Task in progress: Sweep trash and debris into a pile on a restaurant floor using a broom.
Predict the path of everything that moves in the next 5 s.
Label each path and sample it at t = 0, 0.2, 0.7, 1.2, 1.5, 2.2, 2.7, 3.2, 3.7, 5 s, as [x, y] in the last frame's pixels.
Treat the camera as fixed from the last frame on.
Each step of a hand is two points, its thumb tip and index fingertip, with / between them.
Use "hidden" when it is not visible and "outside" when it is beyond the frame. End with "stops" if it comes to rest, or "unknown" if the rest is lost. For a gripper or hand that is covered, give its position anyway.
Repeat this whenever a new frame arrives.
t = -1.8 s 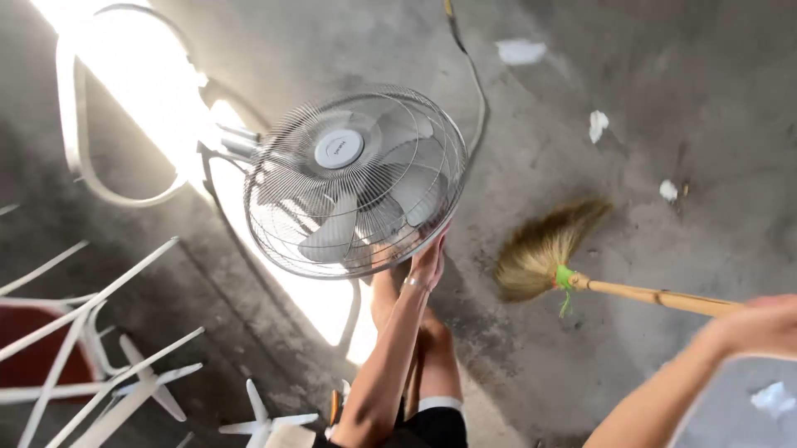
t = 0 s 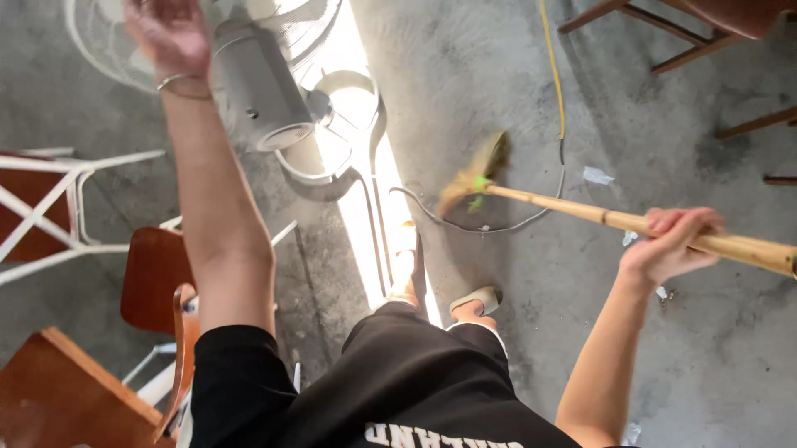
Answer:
straw broom with bamboo handle: [560, 207] [550, 202] [568, 223] [640, 291] [717, 330] [789, 412] [792, 371] [610, 288] [683, 411] outside
small whitish plastic wrapper: [598, 175] [598, 175] [598, 175] [598, 175] [598, 175] [598, 175] [598, 175] [598, 175] [598, 175] outside
crumpled white tissue: [629, 236] [629, 236] [629, 236] [629, 236] [629, 236] [629, 236] [629, 236] [629, 236] [629, 236] outside
left hand: outside outside [403, 120]/[410, 119] [642, 301]/[631, 313] [702, 339]/[688, 349] [754, 411]/[744, 418] [777, 386]/[764, 397] [588, 294]/[585, 312] [660, 420]/[659, 429] [786, 374]/[777, 376]
right hand: [699, 207]/[684, 225] [689, 200]/[667, 219] [717, 244]/[691, 267] outside/[785, 435] outside outside outside [783, 437]/[739, 433] outside outside

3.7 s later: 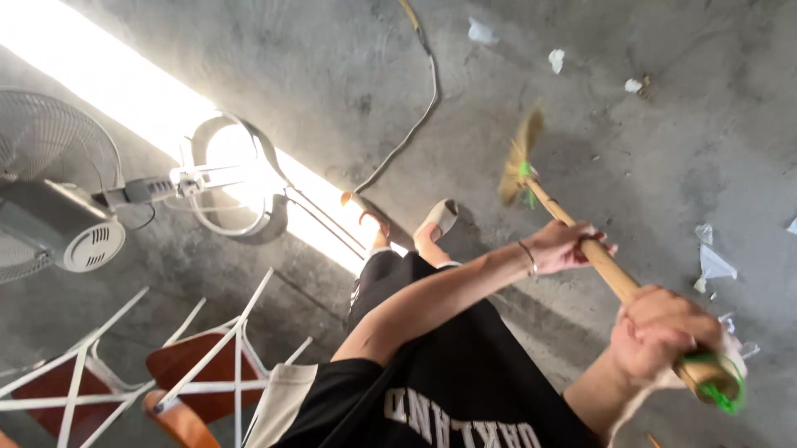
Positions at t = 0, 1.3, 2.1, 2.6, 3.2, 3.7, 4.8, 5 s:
straw broom with bamboo handle: [560, 215] [782, 18] outside outside outside outside outside outside
small whitish plastic wrapper: [481, 31] outside [682, 184] stops
crumpled white tissue: [557, 60] outside [719, 179] stops
left hand: [593, 227]/[596, 236] [721, 83]/[716, 91] outside outside outside outside outside outside
right hand: [692, 328]/[668, 338] outside outside outside outside outside outside outside

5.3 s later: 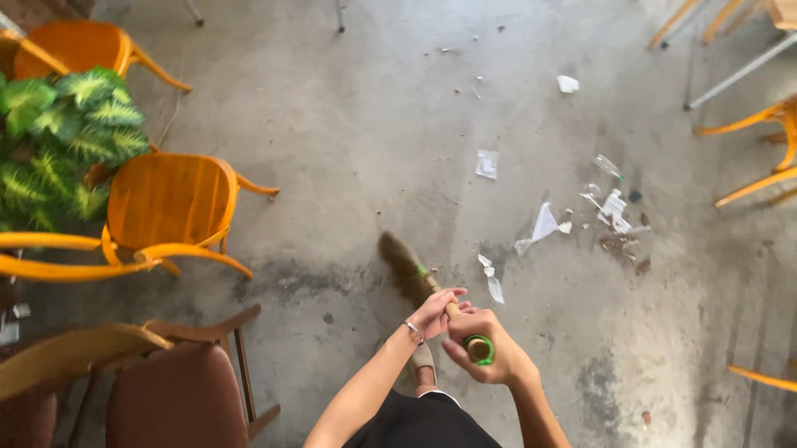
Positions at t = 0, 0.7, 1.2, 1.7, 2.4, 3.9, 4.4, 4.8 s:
straw broom with bamboo handle: [441, 295] [554, 389] outside [599, 330] [701, 366] outside outside outside
small whitish plastic wrapper: [496, 290] [544, 309] [525, 287] [525, 287] [525, 287] hidden hidden hidden
crumpled white tissue: [483, 260] [522, 279] [466, 189] stops
white paper receipt: [614, 209] [614, 209] [614, 209] [614, 209] [614, 209] [614, 209] [614, 209] outside
left hand: [455, 299]/[464, 292] [579, 420]/[572, 415] outside [583, 374]/[581, 362] [702, 444]/[684, 441] outside [788, 330]/[779, 325] outside
right hand: [449, 346]/[469, 350] outside outside [684, 398]/[654, 398] outside outside outside outside

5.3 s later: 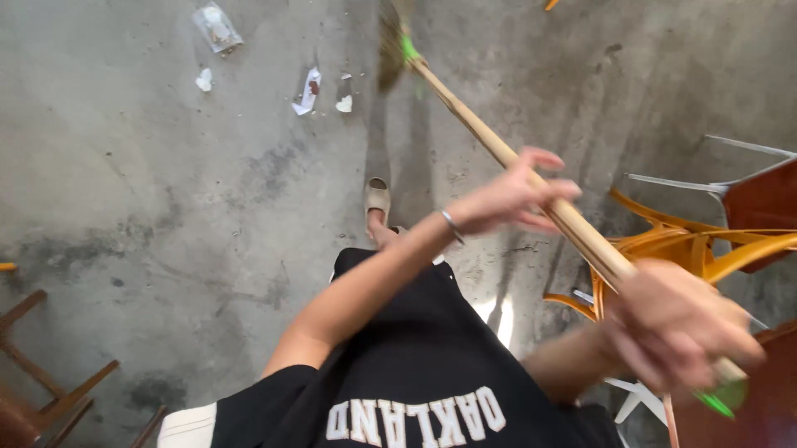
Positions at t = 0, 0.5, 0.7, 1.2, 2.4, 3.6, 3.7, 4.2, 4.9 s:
straw broom with bamboo handle: [488, 139] [661, 271] [716, 252] [775, 148] [506, 130] outside outside [65, 269] outside
triangular white napkin: [308, 92] [308, 92] [308, 92] [308, 92] [346, 100] outside stops
left hand: [568, 193]/[558, 165] [712, 309]/[718, 294] [759, 299]/[748, 302] [762, 184]/[769, 178] [562, 127]/[573, 122] outside outside [138, 227]/[144, 213] outside
right hand: [671, 332]/[668, 343] outside outside outside outside outside outside outside/[54, 206] outside

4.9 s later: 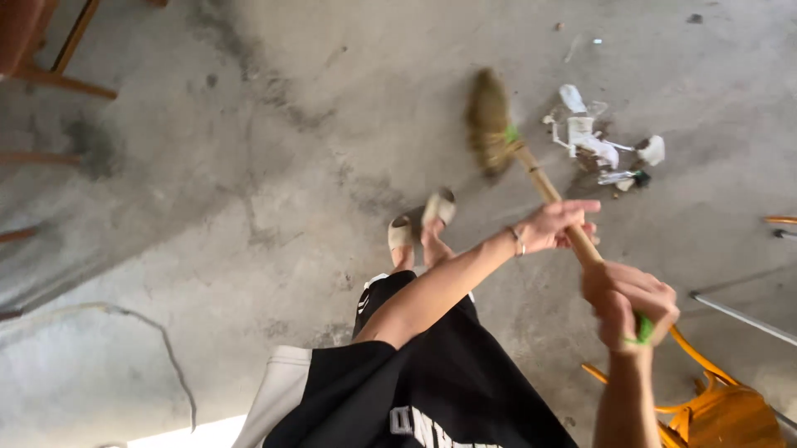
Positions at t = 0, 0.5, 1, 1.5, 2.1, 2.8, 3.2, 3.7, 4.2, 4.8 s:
straw broom with bamboo handle: [548, 190] [617, 74] outside outside outside outside outside outside outside outside
left hand: [582, 222]/[599, 219] [676, 126]/[709, 131] [456, 40]/[454, 45] outside outside outside outside outside outside outside
right hand: [608, 282]/[602, 303] [772, 270]/[792, 272] outside outside outside outside outside outside outside outside

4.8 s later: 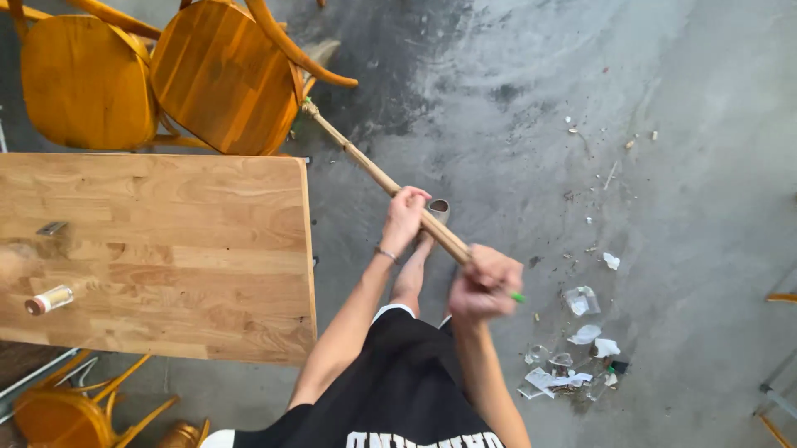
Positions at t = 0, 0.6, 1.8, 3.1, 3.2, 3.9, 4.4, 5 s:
straw broom with bamboo handle: [376, 172] [453, 218] [490, 312] outside outside outside outside outside
small whitish plastic wrapper: [584, 333] [584, 333] [584, 333] [584, 333] [584, 333] outside hidden hidden
square clear plastic bag: [582, 301] [582, 301] [582, 301] [582, 301] [582, 301] outside hidden hidden
white paper receipt: [540, 380] [540, 380] [540, 380] [540, 380] [540, 380] outside [602, 230] [602, 230]
clear plastic bottle with green cap: [607, 380] [607, 380] [607, 380] [607, 380] [607, 380] outside hidden hidden
large white paper wad: [606, 347] [606, 347] [606, 347] [606, 347] [606, 347] outside hidden hidden
left hand: [418, 197]/[426, 199] [492, 237]/[499, 245] [526, 291]/[530, 293] outside outside outside outside outside
right hand: [519, 268]/[495, 284] [574, 341]/[575, 347] outside/[595, 446] unknown

